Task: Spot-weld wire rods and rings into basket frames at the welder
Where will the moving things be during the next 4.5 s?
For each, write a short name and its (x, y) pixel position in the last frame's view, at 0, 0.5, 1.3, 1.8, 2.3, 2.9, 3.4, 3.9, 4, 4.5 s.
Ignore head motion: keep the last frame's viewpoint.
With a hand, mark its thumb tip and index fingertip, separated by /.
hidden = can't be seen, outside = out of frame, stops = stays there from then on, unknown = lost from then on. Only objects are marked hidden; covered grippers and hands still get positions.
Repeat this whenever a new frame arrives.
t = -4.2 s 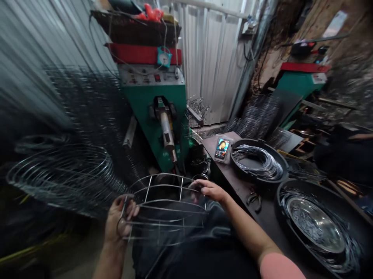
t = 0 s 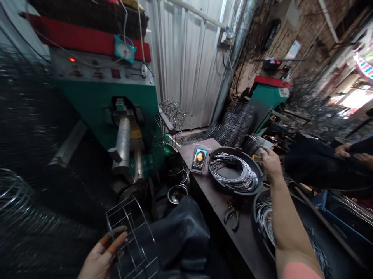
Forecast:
round wire basket frame: (133, 239) (114, 257) (106, 278) outside outside outside outside (112, 275) (113, 273) (110, 276)
curved wire handle: (249, 145) (154, 210) (131, 243) (124, 254) (121, 258) (139, 250) (166, 235) stops
left hand: (126, 244)/(122, 230) (78, 246)/(100, 240) (103, 257)/(104, 246) (98, 258)/(102, 247) (100, 259)/(103, 248) (104, 259)/(105, 250) (106, 264)/(106, 259) (108, 264)/(112, 264) (110, 262)/(115, 263) (106, 264)/(109, 271)
right hand: (260, 149)/(258, 148) (179, 207)/(175, 205) (134, 241)/(132, 240) (129, 258)/(124, 257) (132, 259)/(127, 262) (148, 242)/(144, 242) (167, 211)/(161, 210) (165, 205)/(164, 204) (167, 203)/(165, 203) (160, 210)/(161, 209)

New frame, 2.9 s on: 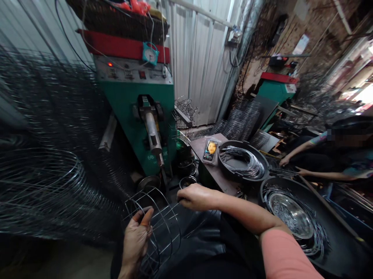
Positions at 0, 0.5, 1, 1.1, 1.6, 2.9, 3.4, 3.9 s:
round wire basket frame: (154, 228) (156, 229) (157, 224) (157, 224) (157, 224) (157, 215) (156, 205) (153, 190)
curved wire handle: (177, 206) (193, 201) (192, 203) (192, 203) (190, 202) (186, 198) (179, 191) (175, 179)
left hand: (153, 211)/(149, 209) (156, 213)/(151, 214) (155, 216)/(154, 220) (156, 215)/(156, 220) (155, 214)/(154, 222) (150, 200)/(149, 209) (151, 190)/(149, 197) (144, 175)/(145, 184)
right hand: (183, 201)/(180, 202) (192, 185)/(187, 184) (189, 182)/(187, 182) (190, 181)/(188, 181) (185, 185)/(185, 185) (177, 183)/(178, 183) (174, 178)/(175, 178) (173, 168)/(173, 169)

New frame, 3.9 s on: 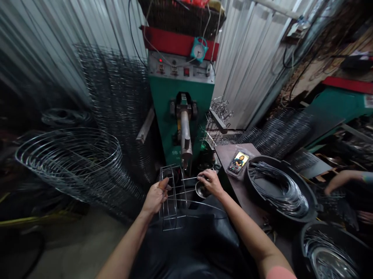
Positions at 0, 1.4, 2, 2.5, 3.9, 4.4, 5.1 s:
round wire basket frame: (173, 197) (177, 188) (177, 191) (179, 191) (175, 182) (177, 182) (177, 179)
curved wire handle: (196, 190) (197, 176) (204, 174) (205, 172) (196, 170) (197, 168) (195, 166)
left hand: (168, 179)/(167, 187) (172, 168)/(170, 175) (173, 172)/(170, 174) (173, 175)/(171, 174) (169, 165)/(169, 172) (171, 162)/(170, 170) (171, 158)/(170, 166)
right hand: (197, 177)/(197, 177) (199, 166)/(199, 166) (183, 189)/(181, 187) (182, 188)/(182, 188) (197, 172)/(197, 173) (199, 170)/(199, 171) (198, 165)/(198, 166)

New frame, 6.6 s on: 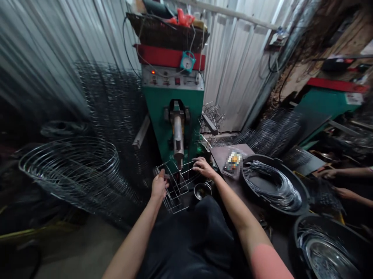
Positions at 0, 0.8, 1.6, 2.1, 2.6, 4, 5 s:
round wire basket frame: (174, 187) (172, 186) (166, 192) (154, 222) (160, 250) (170, 215) (176, 198)
curved wire handle: (195, 168) (194, 168) (193, 182) (183, 199) (211, 185) (201, 184) (198, 175)
right hand: (192, 169)/(193, 169) (190, 166)/(190, 165) (191, 178)/(191, 176) (189, 205)/(186, 195) (249, 252)/(226, 241) (205, 208)/(202, 203) (195, 171)/(197, 171)

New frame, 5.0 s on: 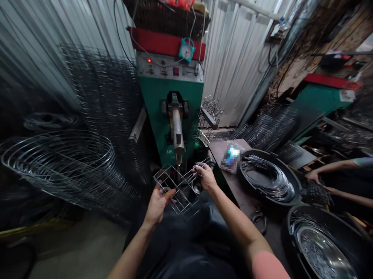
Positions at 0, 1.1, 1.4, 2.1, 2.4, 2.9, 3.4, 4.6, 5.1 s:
round wire basket frame: (177, 192) (175, 182) (176, 183) (173, 178) (173, 178) (176, 178) (175, 181) (166, 223) (178, 238)
curved wire handle: (199, 170) (193, 159) (194, 160) (191, 154) (191, 153) (193, 155) (193, 158) (199, 170) (176, 188)
left hand: (174, 191)/(164, 180) (174, 175)/(167, 172) (173, 176)/(168, 172) (169, 174)/(161, 169) (168, 173)/(161, 168) (168, 172)/(163, 169) (168, 174)/(163, 170) (141, 215)/(146, 197) (143, 207)/(137, 181)
right hand: (196, 166)/(198, 165) (190, 156)/(192, 156) (190, 156)/(192, 157) (187, 153)/(189, 153) (185, 152)/(187, 152) (186, 153)/(188, 152) (188, 157)/(190, 156) (218, 174)/(213, 169) (187, 191)/(185, 188)

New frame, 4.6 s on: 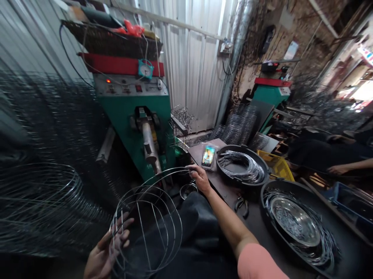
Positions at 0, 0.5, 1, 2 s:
round wire basket frame: (147, 230) (154, 234) (165, 262) (169, 265)
curved wire handle: (174, 172) (147, 191) (151, 169) (158, 182)
left hand: (119, 232)/(124, 215) (116, 219)/(107, 197) (134, 182)/(137, 173) unknown
right hand: (190, 171)/(186, 167) (158, 191)/(157, 189) (167, 166)/(163, 166) (169, 183)/(166, 182)

